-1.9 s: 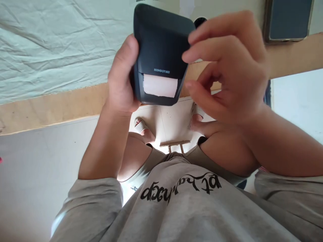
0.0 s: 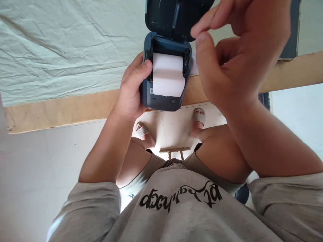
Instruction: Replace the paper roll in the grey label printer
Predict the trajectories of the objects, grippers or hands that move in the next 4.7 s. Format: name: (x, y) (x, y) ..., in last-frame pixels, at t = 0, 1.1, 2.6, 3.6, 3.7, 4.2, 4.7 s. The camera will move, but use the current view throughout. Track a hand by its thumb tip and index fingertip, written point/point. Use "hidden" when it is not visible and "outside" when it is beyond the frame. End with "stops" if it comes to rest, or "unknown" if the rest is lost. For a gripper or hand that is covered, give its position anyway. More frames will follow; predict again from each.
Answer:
white paper roll with narrow core: (168, 71) (261, 36) (234, 43) stops
white paper roll with wide black core: (194, 61) (194, 61) (201, 70) (210, 71) (208, 73) (178, 48) (165, 74)
left hand: (149, 56)/(160, 60) (154, 55)/(163, 48) (150, 55)/(159, 49) (151, 58)/(161, 51) (152, 58)/(162, 52) (152, 58)/(162, 49) (148, 61)/(159, 52)
right hand: (210, 36)/(199, 33) (231, 57)/(244, 40) (200, 85)/(197, 69) (198, 85)/(203, 56) (199, 88)/(214, 60) (173, 65)/(190, 41) (173, 79)/(174, 83)

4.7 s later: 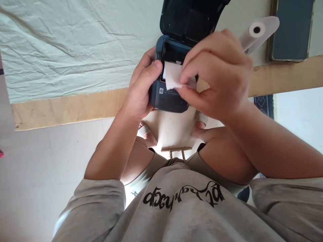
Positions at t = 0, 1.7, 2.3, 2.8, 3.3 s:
grey label printer: (174, 71) (177, 72) (177, 79) (176, 81) (178, 78)
left hand: (159, 61)/(170, 51) (171, 75)/(168, 47) (173, 76)/(171, 62) (166, 73)/(172, 61) (171, 82)/(170, 49)
right hand: (183, 79)/(183, 83) (184, 83)/(190, 38) (187, 80)/(190, 43) (190, 78)/(184, 46) (189, 74)/(196, 35)

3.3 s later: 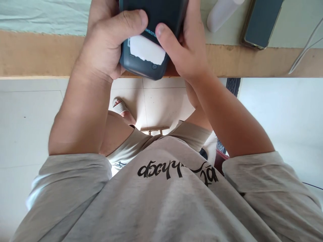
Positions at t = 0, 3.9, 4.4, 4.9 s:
grey label printer: (150, 32) (148, 29) (145, 15) (151, 9)
left hand: (140, 30)/outside (126, 9)/outside outside (134, 8)/outside
right hand: (163, 26)/outside (160, 33)/outside (156, 47)/outside outside

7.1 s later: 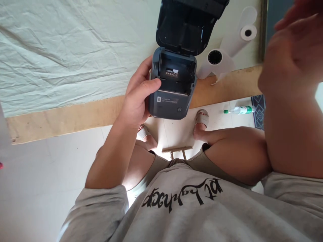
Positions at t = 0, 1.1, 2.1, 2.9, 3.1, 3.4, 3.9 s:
white paper roll with narrow core: (238, 40) (247, 44) hidden (178, 67) (181, 64) (175, 71) (176, 87)
left hand: (161, 77)/(167, 57) (163, 79)/(169, 58) (162, 79)/(168, 57) (159, 81)/(162, 58) (159, 81)/(162, 58) (160, 81)/(164, 58) (172, 93)/(169, 56)
right hand: (260, 48)/(279, 18) (232, 65)/(241, 34) unknown

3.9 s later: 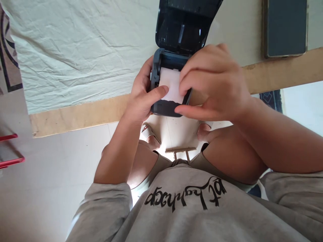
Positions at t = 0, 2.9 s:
left hand: (168, 90)/(166, 56) (166, 83)/(169, 74)

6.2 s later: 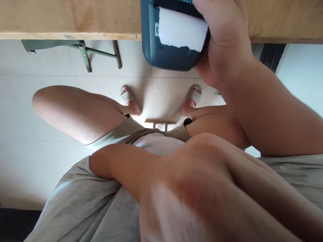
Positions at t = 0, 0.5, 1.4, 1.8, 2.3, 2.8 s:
grey label printer: (173, 27) (174, 24) (171, 22) (173, 21) (174, 21) (176, 17)

